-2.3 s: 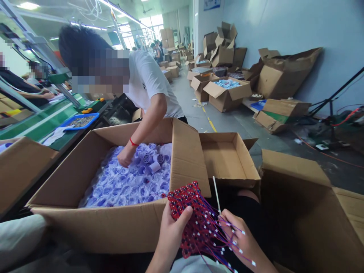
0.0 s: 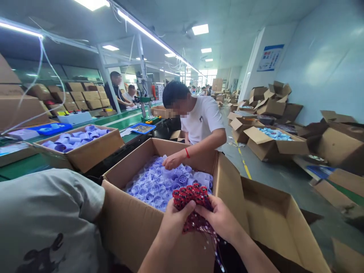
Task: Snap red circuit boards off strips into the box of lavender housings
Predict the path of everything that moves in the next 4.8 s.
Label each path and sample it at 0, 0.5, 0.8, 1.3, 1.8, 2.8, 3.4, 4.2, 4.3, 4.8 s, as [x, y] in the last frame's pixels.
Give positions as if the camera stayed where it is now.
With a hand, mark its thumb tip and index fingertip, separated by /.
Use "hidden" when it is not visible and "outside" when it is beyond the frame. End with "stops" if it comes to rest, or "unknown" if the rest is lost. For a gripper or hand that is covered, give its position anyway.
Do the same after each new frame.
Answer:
red circuit board panel with wires: [192, 203] [190, 200] [191, 198] [195, 199] [192, 200] [184, 197] [174, 189] [161, 185] stops
left hand: [197, 202]/[195, 198] [187, 191]/[194, 192] [187, 190]/[194, 185] [187, 196]/[195, 186] [185, 194]/[190, 188] [187, 189]/[188, 183] [179, 186]/[181, 182] [168, 185]/[164, 178] [169, 185]/[165, 178] [169, 187]/[167, 180]
right hand: [193, 206]/[187, 200] [184, 204]/[180, 203] [184, 202]/[185, 205] [185, 208]/[187, 212] [190, 205]/[187, 212] [187, 177]/[185, 184] [182, 161]/[183, 161] [167, 170]/[166, 173] stops

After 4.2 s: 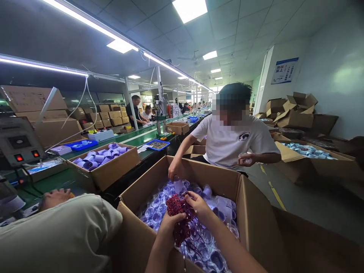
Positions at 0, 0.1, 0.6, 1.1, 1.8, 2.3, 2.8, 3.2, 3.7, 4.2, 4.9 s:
red circuit board panel with wires: [179, 212] [179, 213] [180, 214] [174, 213] [177, 214] [177, 212] [183, 213] [186, 215] [179, 212] stops
left hand: [187, 213]/[182, 203] [188, 214]/[182, 202] [187, 215]/[184, 205] [182, 211]/[175, 203] [188, 214]/[182, 208] [187, 214]/[180, 207] [191, 217]/[183, 204] [197, 221]/[190, 207] [191, 215]/[183, 205] [188, 216]/[181, 208] [189, 217]/[181, 205]
right hand: [185, 195]/[183, 197] [185, 195]/[184, 196] [184, 195]/[185, 196] [184, 199]/[181, 200] [191, 192]/[191, 193] [187, 196]/[187, 196] [186, 196]/[187, 195] [191, 192]/[193, 192] [185, 196]/[186, 193] [182, 201]/[183, 202] [183, 203]/[182, 202]

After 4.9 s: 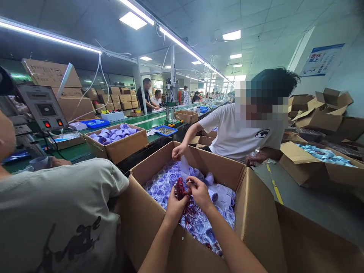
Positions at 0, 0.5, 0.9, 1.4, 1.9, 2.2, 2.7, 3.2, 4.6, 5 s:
red circuit board panel with wires: [181, 189] [176, 188] [171, 189] [180, 190] [187, 192] [188, 192] [188, 191] [182, 189] [180, 187] [184, 189]
left hand: [191, 194]/[184, 184] [187, 191]/[180, 188] [183, 186]/[175, 188] [190, 190]/[184, 190] [195, 194]/[191, 192] [195, 192]/[191, 190] [198, 198]/[193, 197] [194, 194]/[188, 191] [190, 191]/[187, 193] [194, 194]/[191, 193]
right hand: [187, 182]/[185, 181] [183, 188]/[182, 190] [189, 179]/[192, 183] [190, 181]/[189, 180] [189, 178]/[187, 180] [195, 175]/[194, 177] [196, 174]/[193, 173] [191, 177]/[190, 175] [188, 188]/[182, 183] [191, 187]/[186, 183]

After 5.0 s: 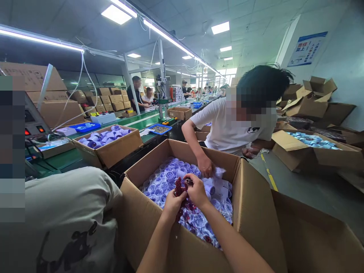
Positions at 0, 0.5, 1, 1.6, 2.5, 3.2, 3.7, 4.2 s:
red circuit board panel with wires: [180, 187] [182, 189] [186, 186] [181, 189] [176, 187] [178, 187] [180, 188] [188, 183]
left hand: [190, 191]/[188, 191] [191, 190]/[188, 191] [193, 190]/[191, 192] [191, 190]/[189, 191] [184, 183]/[184, 187] [184, 186]/[183, 189] [187, 189]/[185, 187] [192, 191]/[190, 191]
right hand: [188, 184]/[182, 180] [182, 180]/[181, 179] [188, 173]/[187, 173] [189, 178]/[182, 175] [184, 179]/[183, 176] [185, 187]/[182, 185] [191, 186]/[182, 180] [191, 171]/[190, 176]

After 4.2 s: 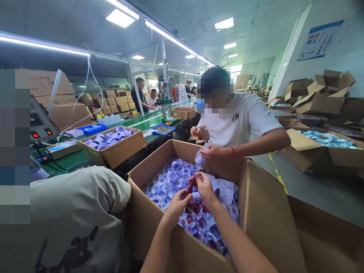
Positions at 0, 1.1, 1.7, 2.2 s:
left hand: [195, 194]/[193, 193] [191, 189]/[191, 192] stops
right hand: [194, 173]/[193, 178] [190, 179]/[188, 176] [190, 185]/[182, 183] [190, 185]/[184, 183]

